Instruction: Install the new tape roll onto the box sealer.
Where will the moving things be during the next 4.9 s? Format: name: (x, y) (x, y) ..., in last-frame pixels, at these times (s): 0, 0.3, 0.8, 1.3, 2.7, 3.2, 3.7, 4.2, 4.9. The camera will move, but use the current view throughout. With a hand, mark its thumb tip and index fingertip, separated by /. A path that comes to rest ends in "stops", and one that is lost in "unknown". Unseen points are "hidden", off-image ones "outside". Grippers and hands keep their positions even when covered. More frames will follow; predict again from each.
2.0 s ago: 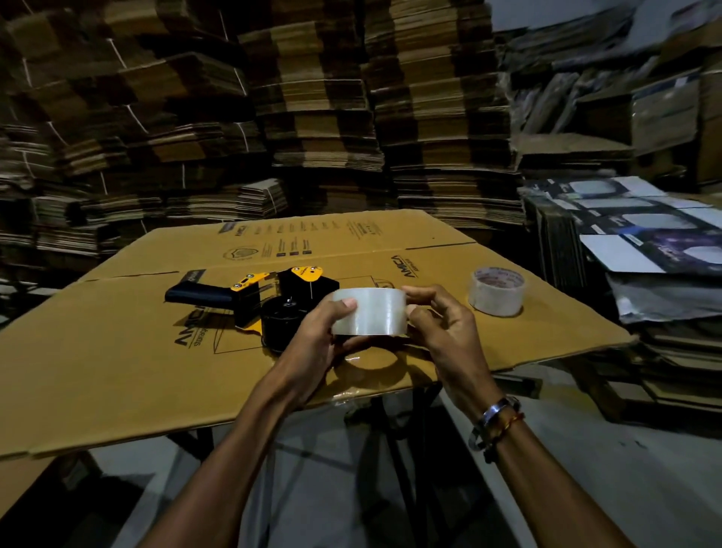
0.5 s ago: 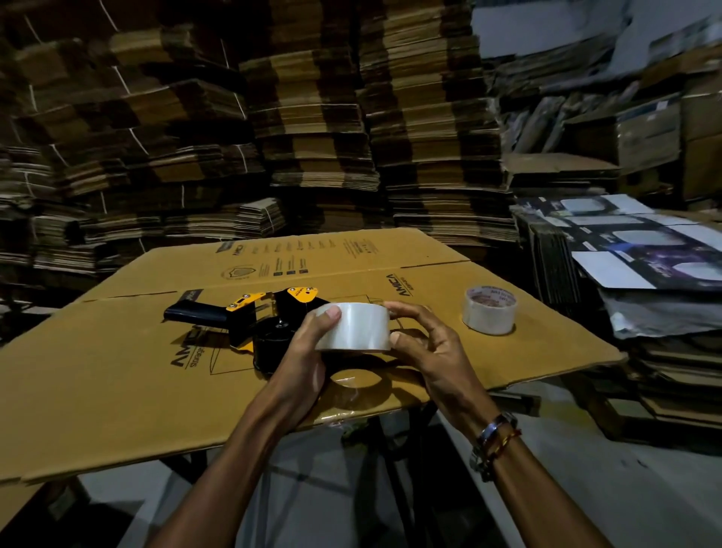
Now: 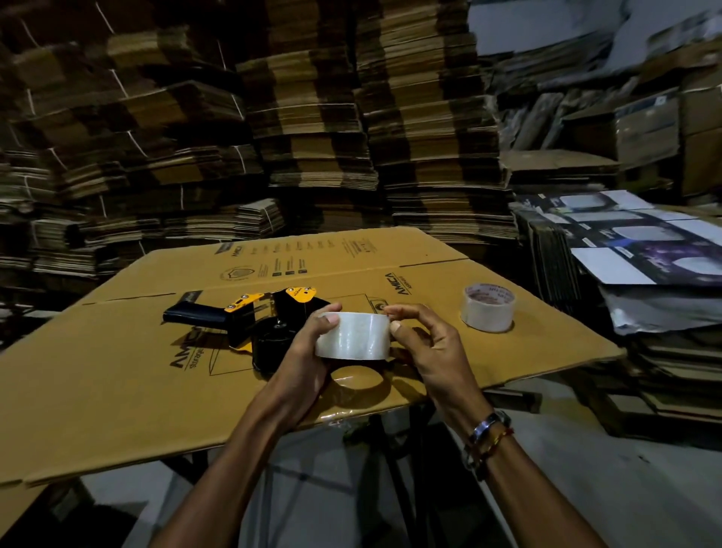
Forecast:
full roll of clear tape: (353, 336) (355, 335) (354, 336) (351, 328) (384, 329) stops
left hand: (342, 321)/(347, 312) (341, 320)/(349, 312) (351, 324)/(343, 303) (343, 314)/(340, 302) (340, 326)/(346, 331) (338, 331)/(344, 331) (337, 332)/(342, 339) stops
right hand: (393, 321)/(386, 313) (393, 321)/(390, 314) (390, 324)/(389, 311) (379, 333)/(381, 303) (385, 320)/(385, 310) (391, 318)/(389, 297) (391, 316)/(389, 300) (390, 318)/(391, 297) (402, 311)/(395, 299)

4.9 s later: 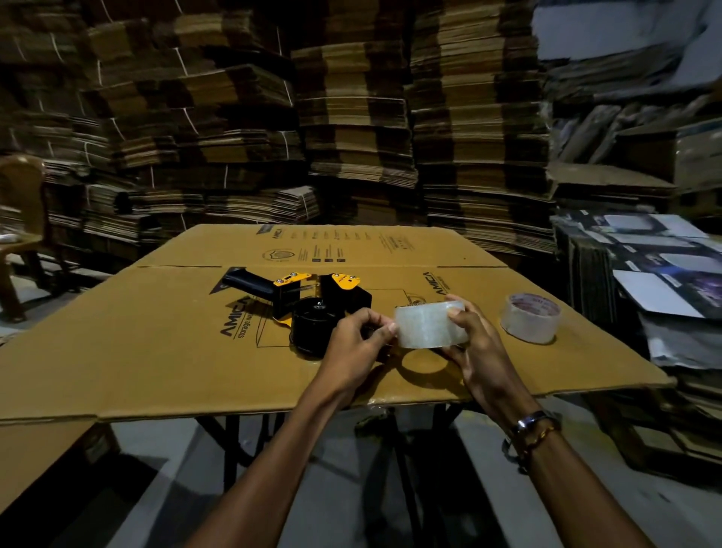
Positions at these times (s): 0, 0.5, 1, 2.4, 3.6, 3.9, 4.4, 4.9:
full roll of clear tape: (431, 324) (436, 319) (430, 323) (426, 321) (324, 293) (318, 296) (319, 297) (314, 303)
left hand: (391, 325)/(392, 330) (396, 318)/(400, 329) (397, 336)/(397, 341) (384, 320)/(387, 329) (271, 293)/(273, 296) (262, 299)/(271, 299) (327, 339)/(308, 291) (323, 345)/(311, 299)
right hand: (450, 309)/(442, 297) (459, 303)/(448, 298) (453, 306)/(446, 291) (422, 311)/(434, 296) (323, 306)/(343, 257) (312, 310)/(336, 265) (305, 320)/(342, 260) (291, 323)/(308, 275)

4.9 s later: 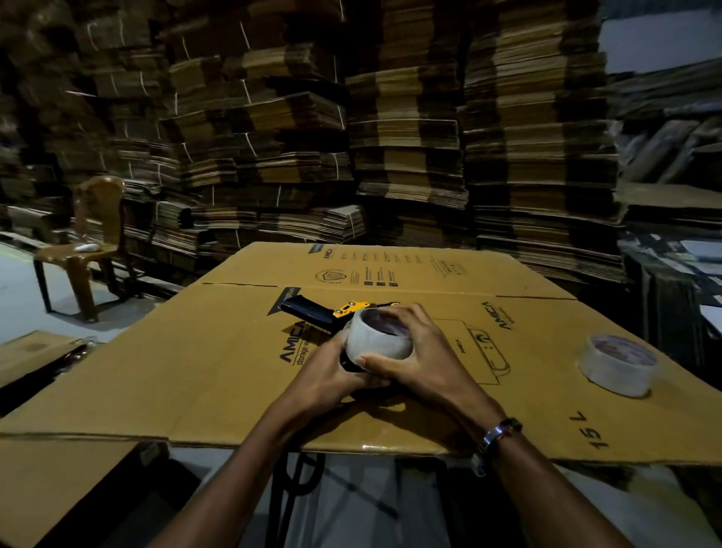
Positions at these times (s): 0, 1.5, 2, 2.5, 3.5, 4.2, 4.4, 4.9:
full roll of clear tape: (379, 337) (373, 340) (376, 343) (384, 346) (385, 351) (385, 354) (385, 354) (382, 359)
left hand: (387, 381)/(373, 330) (393, 391)/(373, 329) (397, 389)/(377, 328) (394, 387)/(378, 332) (387, 402)/(382, 336) (387, 399)/(376, 336) (387, 396)/(371, 338) (380, 401)/(376, 339)
right hand: (357, 358)/(373, 306) (344, 359)/(370, 293) (353, 367)/(364, 295) (378, 375)/(397, 291) (366, 378)/(396, 303) (360, 376)/(393, 304) (360, 369)/(394, 297) (356, 372)/(389, 298)

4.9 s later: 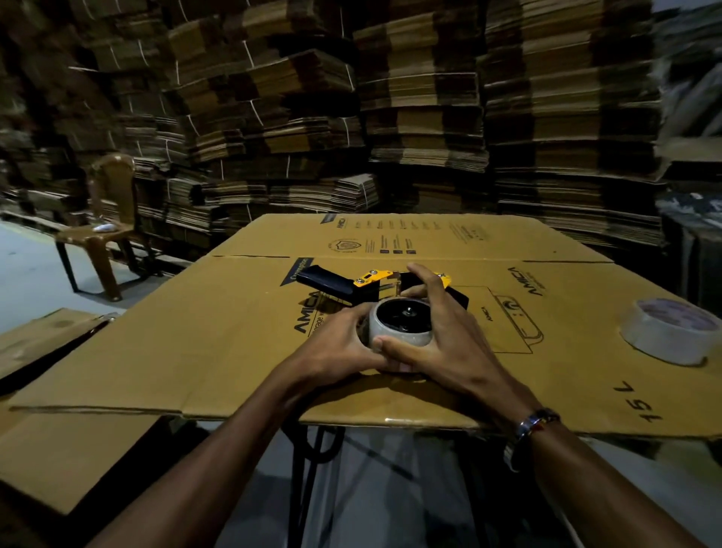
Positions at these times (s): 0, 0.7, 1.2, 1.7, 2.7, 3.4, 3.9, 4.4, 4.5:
full roll of clear tape: (403, 327) (409, 323) (450, 330) (464, 311) (467, 306) (460, 309) (455, 305) stops
black and yellow box sealer: (377, 290) (376, 288) (396, 325) (420, 335) (453, 356) (466, 357) stops
left hand: (401, 371)/(396, 307) (423, 366)/(397, 302) (404, 315)/(389, 290) (422, 339)/(405, 331) (429, 288)/(415, 266) (429, 301)/(418, 281) (453, 319)/(431, 317) (442, 327)/(436, 322) (440, 328)/(435, 320)
right hand: (375, 342)/(409, 261) (385, 337)/(425, 266) (427, 336)/(466, 275) (448, 314)/(462, 276) (465, 349)/(442, 315) (474, 283)/(464, 267) (468, 297)/(460, 285) stops

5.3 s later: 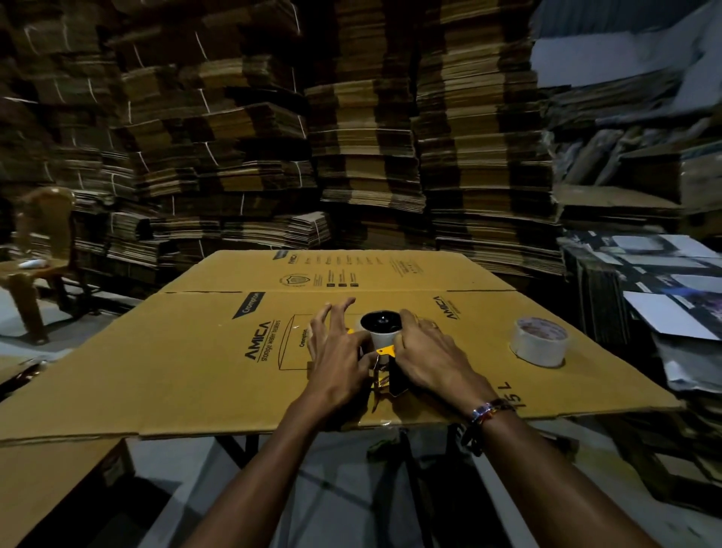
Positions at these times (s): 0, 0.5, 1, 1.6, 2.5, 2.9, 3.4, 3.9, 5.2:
black and yellow box sealer: (388, 373) (380, 368) (379, 370) (377, 370) (378, 369) (378, 369) (378, 369) (379, 369) (368, 365)
left hand: (376, 353)/(373, 354) (369, 393)/(362, 398) (327, 380)/(323, 386) (325, 384)/(316, 394) (319, 348)/(320, 353) (315, 353)/(317, 358) (308, 365)/(307, 366) (306, 359)/(306, 365) (316, 357)/(315, 365)
right hand: (396, 332)/(398, 322) (399, 329)/(402, 320) (399, 330)/(400, 324) (397, 329)/(399, 330) (396, 330)/(394, 327) (396, 330)/(393, 329) (395, 328)/(393, 330) (395, 328)/(392, 331) (369, 369)/(372, 357)

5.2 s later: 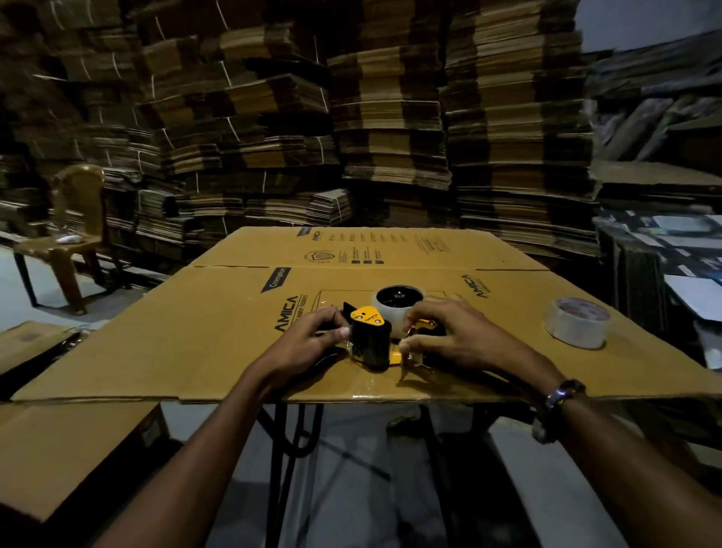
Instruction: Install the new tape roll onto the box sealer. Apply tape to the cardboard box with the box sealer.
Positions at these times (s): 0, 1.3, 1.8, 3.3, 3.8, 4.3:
full roll of clear tape: (399, 306) (393, 266) (412, 231) (409, 261) (386, 334) (387, 355)
black and yellow box sealer: (400, 340) (395, 296) (415, 265) (392, 291) (375, 364) (374, 382)
left hand: (346, 331)/(345, 338) (339, 292)/(339, 299) (342, 276)/(359, 276) (362, 322)/(378, 324) (346, 345)/(364, 346) (361, 338)/(394, 334)
right hand: (401, 344)/(404, 332) (394, 291)/(409, 284) (415, 277)/(440, 259) (424, 325)/(453, 263) (388, 404)/(413, 368) (369, 424)/(409, 378)

